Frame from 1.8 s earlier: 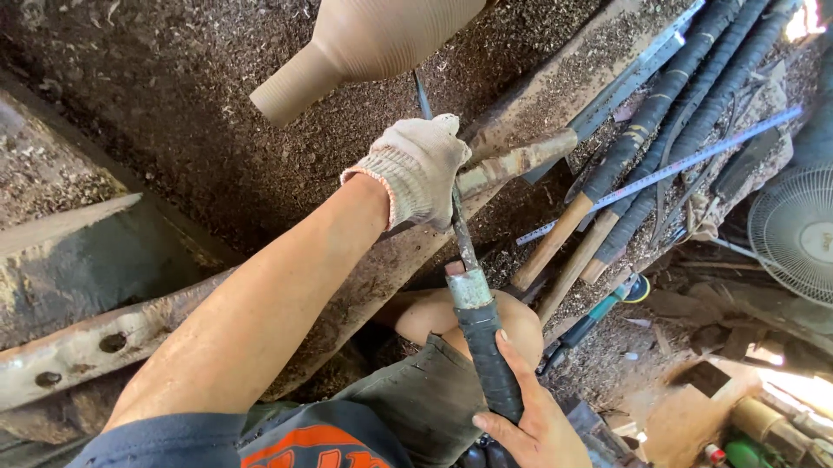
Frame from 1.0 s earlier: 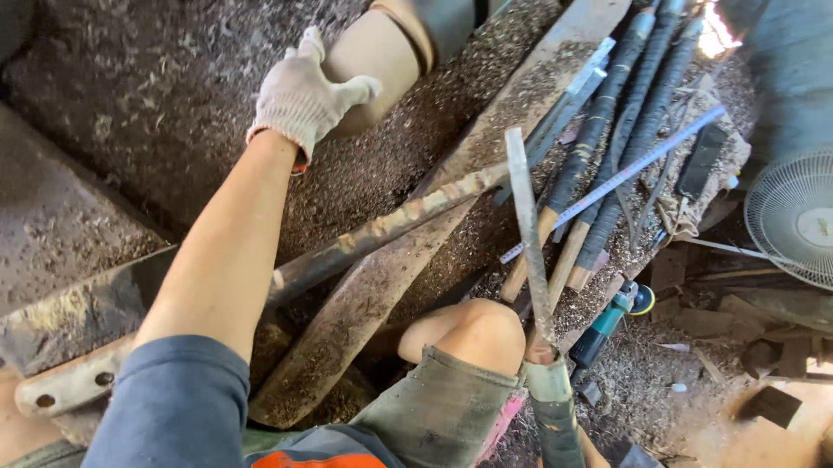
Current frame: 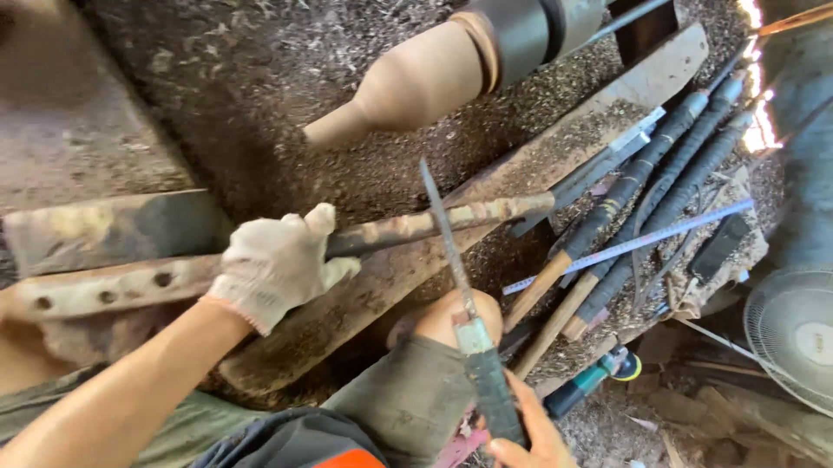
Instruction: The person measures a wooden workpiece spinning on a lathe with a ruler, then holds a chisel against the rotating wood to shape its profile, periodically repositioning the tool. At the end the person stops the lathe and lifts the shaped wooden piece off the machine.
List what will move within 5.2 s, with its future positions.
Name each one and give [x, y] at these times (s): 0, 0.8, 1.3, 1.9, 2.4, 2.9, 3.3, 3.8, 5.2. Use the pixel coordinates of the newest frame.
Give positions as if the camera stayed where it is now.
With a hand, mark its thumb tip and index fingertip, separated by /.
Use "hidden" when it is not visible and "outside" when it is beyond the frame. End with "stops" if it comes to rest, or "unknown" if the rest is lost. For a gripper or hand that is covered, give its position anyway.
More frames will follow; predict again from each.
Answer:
long chisel with black-wrapped handle: [471, 322] [430, 305] [434, 301] [436, 299] [428, 306] [439, 299] [446, 299] [430, 305] [444, 288]
left hand: [355, 272]/[319, 222] [418, 247]/[428, 220] [406, 249]/[409, 225] [405, 239]/[405, 226] [401, 238]/[400, 228] [404, 235]/[406, 225] [409, 240]/[406, 227] [401, 239]/[401, 227] [405, 223]/[405, 212]
right hand: [495, 444]/[500, 370] [423, 447]/[456, 347] [440, 438]/[464, 341] [452, 438]/[471, 341] [424, 444]/[458, 349] [463, 435]/[477, 339] [476, 427]/[483, 335] [436, 442]/[466, 352] [477, 403]/[487, 317]

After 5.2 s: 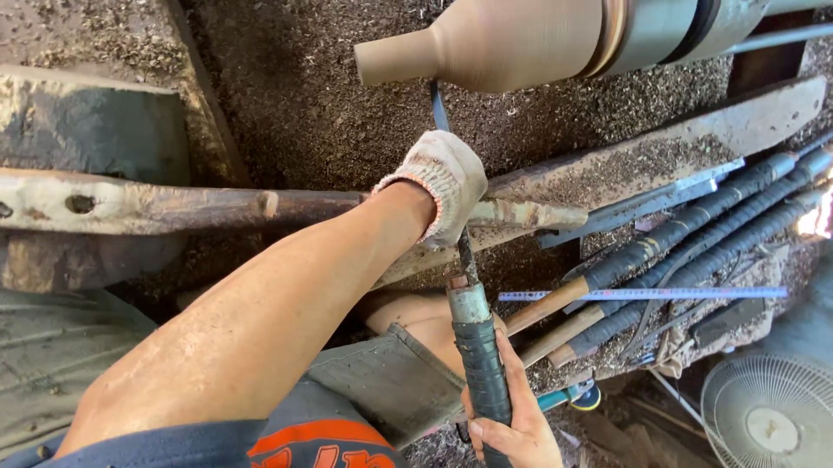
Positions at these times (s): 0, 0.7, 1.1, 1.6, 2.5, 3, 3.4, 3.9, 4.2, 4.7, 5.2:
long chisel with black-wrapped handle: [469, 290] [467, 289] [462, 295] [472, 336] [469, 298] [456, 304] [452, 306] [467, 299] [466, 298] [457, 303] [468, 296]
left hand: [449, 208]/[450, 195] [442, 211]/[446, 198] [443, 218]/[449, 203] [498, 186]/[482, 179] [424, 227]/[423, 194] [428, 224]/[427, 197] [431, 224]/[429, 192] [431, 225]/[428, 197] [430, 218]/[428, 192] [430, 219]/[432, 185] [428, 222]/[426, 190]
right hand: [475, 421]/[498, 328] [475, 425]/[496, 329] [457, 436]/[491, 343] outside/[496, 397] [487, 430]/[503, 339] [457, 437]/[483, 348] [447, 436]/[477, 348] [481, 430]/[500, 338] [477, 430]/[497, 341] [452, 435]/[480, 342] [486, 423]/[506, 336]

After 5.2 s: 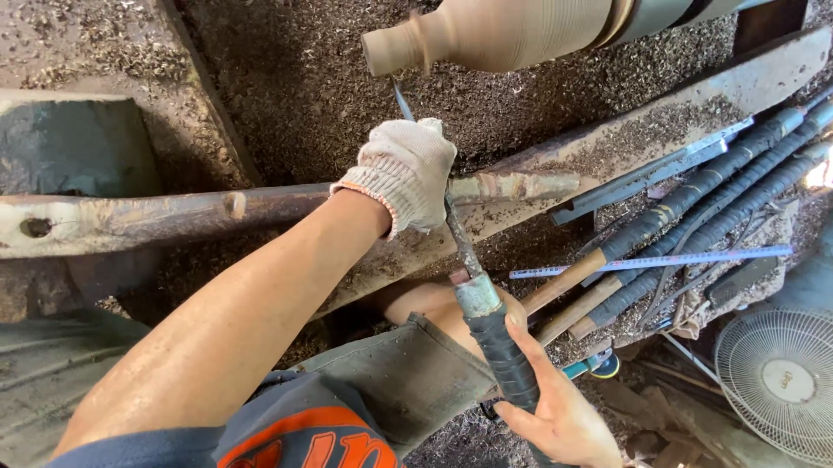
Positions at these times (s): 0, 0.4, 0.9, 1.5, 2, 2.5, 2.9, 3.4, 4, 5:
long chisel with black-wrapped handle: [474, 282] [467, 285] [472, 302] [492, 288] [493, 283] [477, 288] [464, 294] [479, 285] [461, 290] [481, 282]
left hand: [428, 208]/[424, 175] [431, 206]/[428, 170] [469, 151]/[430, 133] [446, 143]/[429, 121] [431, 151]/[442, 132] [442, 151]/[449, 125] [431, 162]/[456, 129] [429, 150]/[429, 119] [455, 134]/[425, 105] [419, 164]/[431, 130]
right hand: [498, 409]/[514, 321] [480, 417]/[499, 332] [489, 441]/[507, 351] [545, 435]/[542, 339] [539, 423]/[535, 330] [503, 433]/[515, 346] [480, 439]/[499, 350] [516, 423]/[516, 333] [475, 433]/[494, 345] [526, 416]/[524, 333]

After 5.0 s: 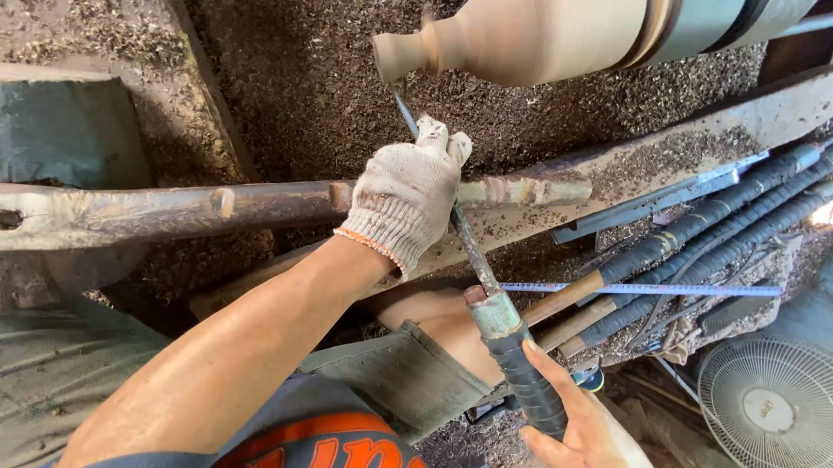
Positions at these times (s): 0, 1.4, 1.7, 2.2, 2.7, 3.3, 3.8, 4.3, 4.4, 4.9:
long chisel with black-wrapped handle: [492, 298] [472, 303] [479, 300] [481, 303] [472, 307] [486, 301] [473, 307] [463, 332] [460, 330] [454, 317]
left hand: [440, 175]/[454, 141] [471, 157]/[466, 138] [452, 163]/[452, 144] [469, 154]/[453, 130] [473, 164]/[460, 135] [457, 163]/[460, 144] [479, 152]/[449, 126] [426, 69]/outside [422, 67]/[406, 22] [430, 86]/[438, 53]
right hand: [525, 432]/[528, 348] [477, 440]/[499, 354] [497, 434]/[505, 344] [495, 437]/[509, 357] [479, 442]/[498, 358] [508, 431]/[516, 350] [479, 442]/[496, 359] outside/[498, 398] outside/[498, 393] [465, 455]/[473, 376]

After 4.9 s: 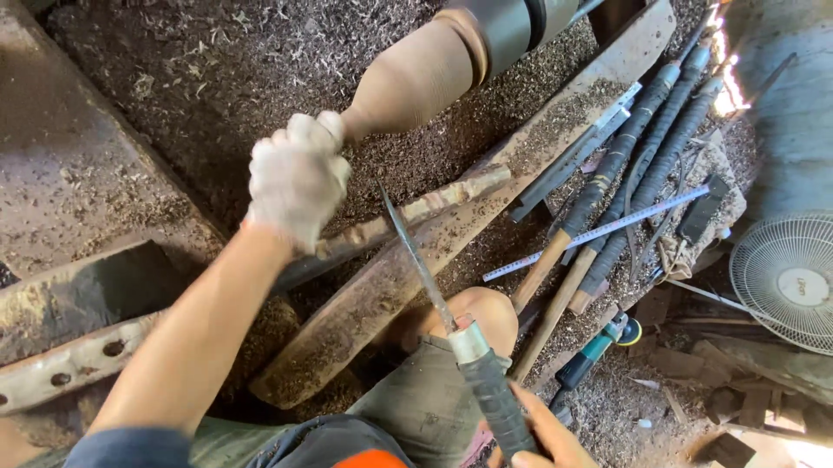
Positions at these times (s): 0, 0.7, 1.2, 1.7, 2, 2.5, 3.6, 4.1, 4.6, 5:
long chisel with black-wrapped handle: [461, 331] [440, 310] [446, 303] [445, 304] [447, 302] [455, 296] [445, 306] [456, 298] [450, 302] [438, 308]
left hand: [342, 167]/[339, 142] [395, 241]/[401, 212] [391, 240]/[393, 213] [400, 241]/[401, 210] [400, 237]/[399, 210] [394, 240]/[394, 215] stops
right hand: [515, 452]/[502, 378] [463, 445]/[483, 363] [482, 436]/[493, 351] [469, 443]/[487, 355] [478, 437]/[493, 353] [502, 426]/[507, 346] [475, 441]/[491, 364] [505, 428]/[510, 351] [487, 440]/[499, 358] [463, 451]/[482, 369]

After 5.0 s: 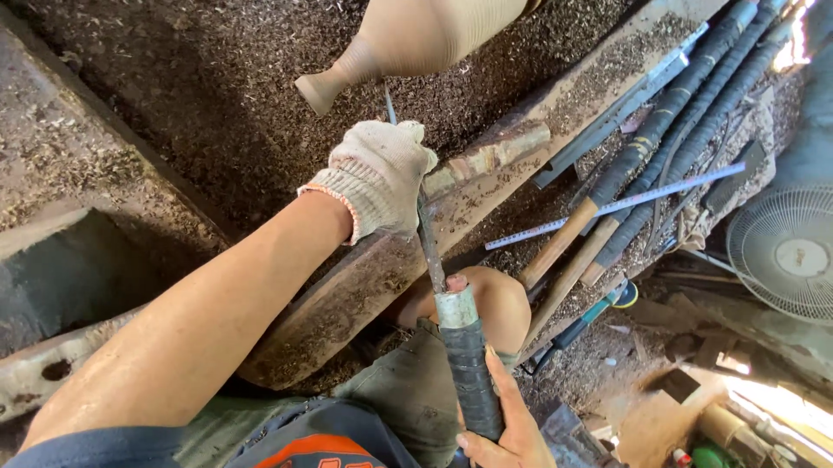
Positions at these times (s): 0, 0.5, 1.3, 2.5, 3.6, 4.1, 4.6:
long chisel with black-wrapped handle: [449, 294] [454, 293] [476, 279] [448, 298] [482, 280] [470, 288] [454, 303]
right hand: [463, 440]/[486, 355] [474, 436]/[498, 354] [521, 412]/[527, 324] [462, 447]/[494, 360] [529, 411]/[536, 326] [505, 424]/[520, 336] [470, 449]/[499, 360]

